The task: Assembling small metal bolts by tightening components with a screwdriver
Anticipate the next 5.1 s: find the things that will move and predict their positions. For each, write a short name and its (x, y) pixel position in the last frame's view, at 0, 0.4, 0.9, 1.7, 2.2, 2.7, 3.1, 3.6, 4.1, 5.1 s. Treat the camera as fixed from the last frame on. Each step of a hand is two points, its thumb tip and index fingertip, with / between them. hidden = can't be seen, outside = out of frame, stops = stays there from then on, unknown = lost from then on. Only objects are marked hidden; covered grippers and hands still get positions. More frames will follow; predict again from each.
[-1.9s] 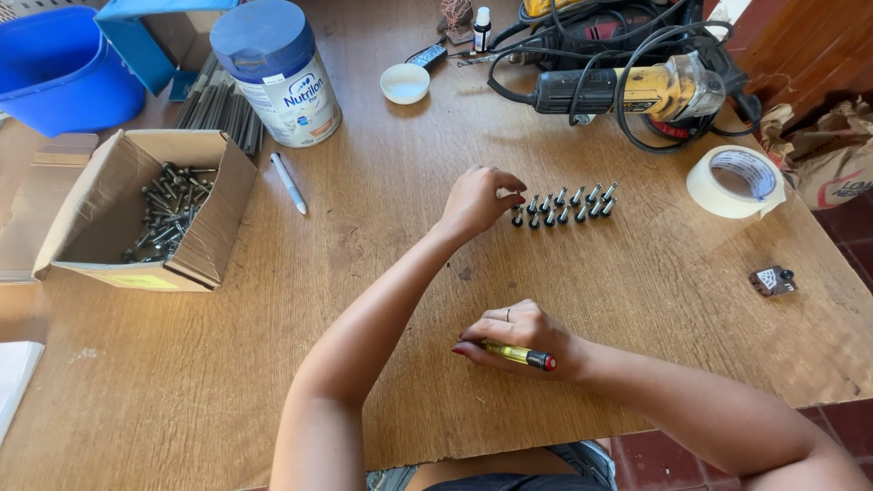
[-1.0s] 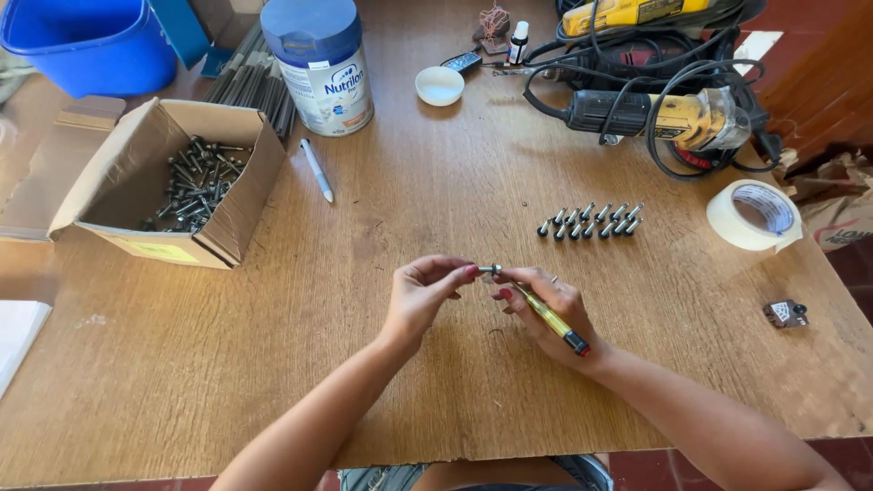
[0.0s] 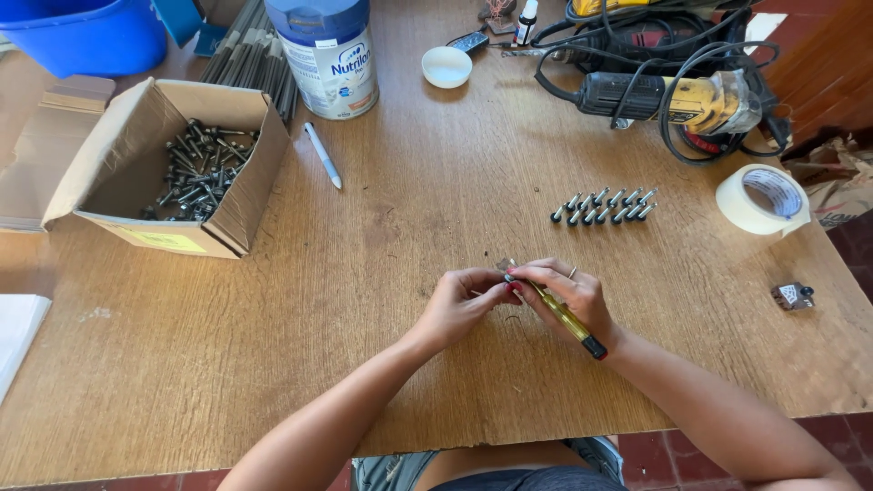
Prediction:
yellow screwdriver with black and red cap: (562, 315) (571, 304) (570, 279) (569, 305) (565, 306) (564, 307) (560, 306) (556, 309) (550, 308) (561, 310)
small metal bolt with black washer: (506, 280) (494, 263) (483, 251) (488, 263) stops
left hand: (520, 288)/(525, 280) (498, 269)/(507, 266) (484, 255)/(493, 255) (493, 266)/(501, 263) (491, 267)/(500, 263) (492, 269)/(500, 263) (494, 270)/(500, 263) (491, 270)/(497, 264) (486, 274)/(493, 269) (492, 265)/(496, 262)
right hand: (516, 282)/(509, 272) (529, 265)/(533, 251) (497, 259)/(505, 251) (500, 273)/(515, 279) (500, 274)/(516, 281) (501, 273)/(517, 281) (496, 274)/(511, 280) (494, 273)/(509, 281) (492, 272)/(504, 281) (499, 271)/(514, 281)

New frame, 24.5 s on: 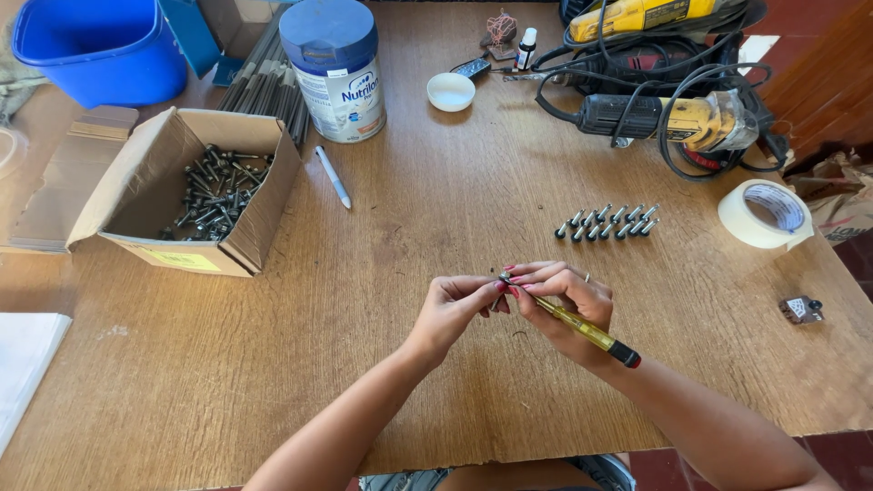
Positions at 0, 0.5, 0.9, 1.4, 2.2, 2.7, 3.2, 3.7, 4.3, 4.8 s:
yellow screwdriver with black and red cap: (577, 323) (572, 309) (603, 263) (576, 294) (569, 322) (561, 324) (567, 328) stops
right hand: (507, 288)/(524, 294) (508, 283)/(521, 287) (546, 238)/(547, 240) (519, 282)/(520, 270) (508, 288)/(518, 293) (503, 288)/(514, 292) (506, 291)/(517, 297) (502, 287)/(515, 295) (501, 289)/(511, 294) (506, 287)/(517, 288)

